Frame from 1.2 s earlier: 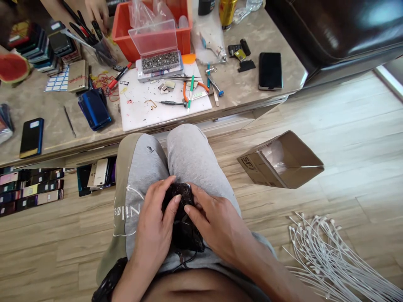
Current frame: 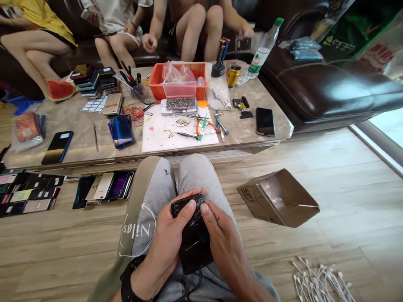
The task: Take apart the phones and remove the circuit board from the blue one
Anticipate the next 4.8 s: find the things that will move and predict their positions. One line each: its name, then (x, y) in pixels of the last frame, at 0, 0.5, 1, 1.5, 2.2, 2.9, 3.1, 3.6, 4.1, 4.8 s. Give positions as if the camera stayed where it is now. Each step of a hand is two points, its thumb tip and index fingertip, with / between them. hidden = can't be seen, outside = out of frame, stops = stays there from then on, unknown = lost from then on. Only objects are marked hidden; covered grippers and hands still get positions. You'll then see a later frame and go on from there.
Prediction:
black phone with cracked back: (192, 232) (191, 235) (184, 231) (187, 217) (191, 198) (188, 209) (183, 214) (186, 232) (196, 242) (198, 246)
left hand: (196, 200)/(198, 192) (196, 200)/(199, 191) (187, 191)/(193, 188) (189, 186)/(185, 198) (195, 210)/(192, 238) (189, 200)/(186, 213) (187, 194)/(185, 195) (190, 210)/(189, 204) (201, 228)/(200, 217) (209, 220)/(199, 237)
right hand: (200, 202)/(188, 205) (196, 202)/(189, 203) (188, 211)/(200, 233) (192, 206)/(200, 233) (198, 206)/(206, 237) (190, 227)/(204, 252) (184, 235)/(205, 259) (193, 211)/(207, 233) (207, 203)/(221, 227) (207, 203)/(212, 219)

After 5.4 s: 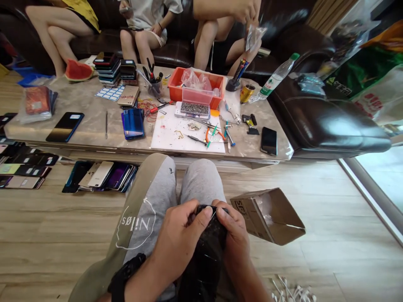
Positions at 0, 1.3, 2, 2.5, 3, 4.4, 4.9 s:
black phone with cracked back: (207, 252) (197, 227) (194, 222) (185, 217) (181, 212) (184, 226) (187, 231)
left hand: (210, 206)/(191, 225) (199, 196)/(191, 215) (204, 203)/(199, 208) (191, 198)/(192, 200) (184, 193)/(181, 198) (184, 204)/(184, 204) (186, 210)/(188, 207)
right hand: (217, 208)/(219, 225) (207, 198)/(203, 212) (200, 197)/(196, 204) (191, 201)/(189, 216) (181, 223)/(191, 241) (192, 203)/(191, 225) (196, 199)/(201, 225)

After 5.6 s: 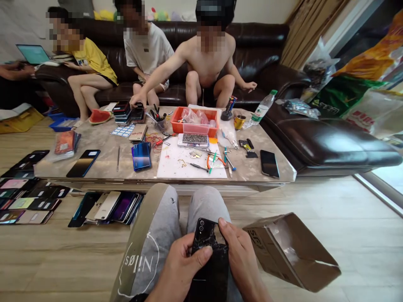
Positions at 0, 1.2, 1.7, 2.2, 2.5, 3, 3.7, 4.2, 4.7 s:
black phone with cracked back: (210, 262) (150, 160) (151, 165) (153, 169) (158, 163) (164, 167) stops
small SIM card tray: hidden hidden (172, 141) (171, 149) (166, 150) (166, 146) (165, 145) hidden hidden
left hand: (213, 248)/(217, 248) (153, 150)/(149, 153) (150, 158)/(151, 155) (153, 157)/(149, 158) (158, 150)/(157, 154) (163, 154)/(162, 156) (164, 153)/(162, 153) (164, 154)/(165, 156) (163, 156)/(168, 155)
right hand: (220, 218)/(226, 243) (171, 145)/(171, 146) (178, 142)/(175, 141) (174, 148)/(175, 150) (169, 148)/(170, 152) (169, 143)/(170, 148) (166, 142)/(164, 149) (161, 148)/(164, 150) (165, 141)/(165, 152)

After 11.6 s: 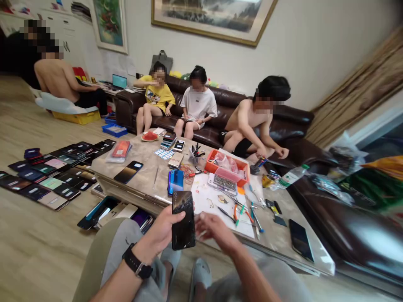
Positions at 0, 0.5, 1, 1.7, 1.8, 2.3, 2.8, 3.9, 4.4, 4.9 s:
black phone with cracked back: (183, 220) (188, 248) (196, 251) (196, 266) (194, 267) (196, 255) (196, 262) (215, 266) (215, 266) (217, 271)
red and black marker pen: (193, 174) (193, 174) (193, 174) (193, 174) (193, 174) (193, 174) (209, 163) (234, 264) (252, 250) (236, 259)
left hand: (193, 214)/(192, 211) (190, 233)/(186, 252) (194, 231)/(194, 250) (200, 250)/(196, 253) (199, 247)/(196, 251) (200, 236)/(196, 240) (195, 242)/(191, 252) (227, 279)/(224, 297) (195, 248)/(192, 256) (209, 256)/(196, 268)
right hand: (197, 213)/(196, 222) (195, 246)/(194, 266) (201, 239)/(203, 267) (183, 289)/(183, 288) (192, 261)/(195, 271) (198, 177)/(199, 172) (210, 170)/(211, 162) (223, 266)/(214, 276) (243, 240)/(237, 242) (219, 242)/(217, 249)

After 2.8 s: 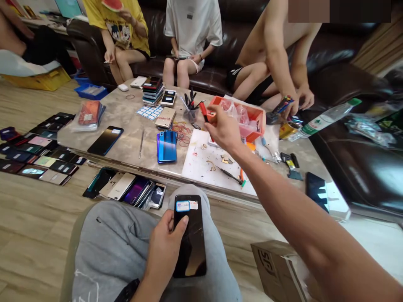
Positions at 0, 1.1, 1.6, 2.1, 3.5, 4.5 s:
black phone with cracked back: (190, 235) (207, 259) (207, 259) (212, 257) stops
red and black marker pen: (205, 113) (237, 257) (266, 234) (239, 235) (237, 231) (239, 232)
left hand: (188, 214)/(185, 223) (224, 278)/(220, 293) (185, 227)/(184, 230) (205, 229)/(190, 242) (204, 227)/(188, 239) (204, 227)/(187, 240)
right hand: (207, 123)/(208, 112) (219, 259)/(208, 261) (252, 222)/(241, 216) (217, 216)/(215, 221) (218, 213)/(216, 222) (222, 213)/(219, 223)

